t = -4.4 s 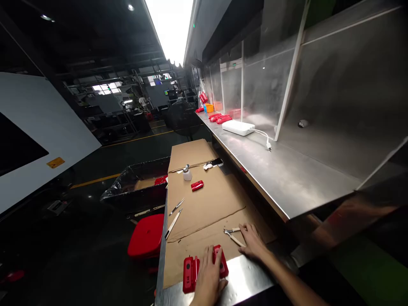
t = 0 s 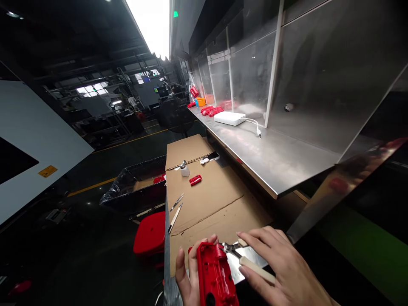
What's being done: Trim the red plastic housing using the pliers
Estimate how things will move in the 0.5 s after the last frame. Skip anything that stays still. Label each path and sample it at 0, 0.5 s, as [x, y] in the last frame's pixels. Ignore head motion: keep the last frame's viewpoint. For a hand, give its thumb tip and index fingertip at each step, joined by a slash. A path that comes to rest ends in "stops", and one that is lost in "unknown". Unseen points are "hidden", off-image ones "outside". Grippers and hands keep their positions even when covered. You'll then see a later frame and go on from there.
cream-handled cutting pliers: [245, 258] [234, 266]
right hand: [244, 264]/[239, 239] [232, 278]/[227, 249]

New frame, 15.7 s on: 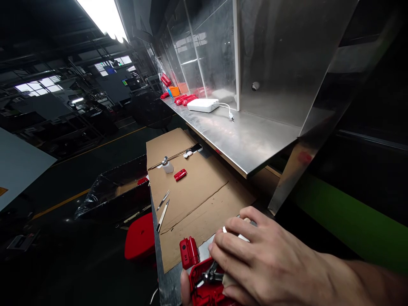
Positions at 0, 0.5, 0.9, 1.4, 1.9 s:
red plastic housing: hidden hidden hidden [221, 273] [232, 271]
cream-handled cutting pliers: [222, 271] [219, 271] [221, 269] [247, 272] [254, 295]
right hand: [217, 280]/[216, 252] [214, 277]/[213, 251] [219, 268]/[223, 258] outside/[234, 257] [236, 297]/[247, 300]

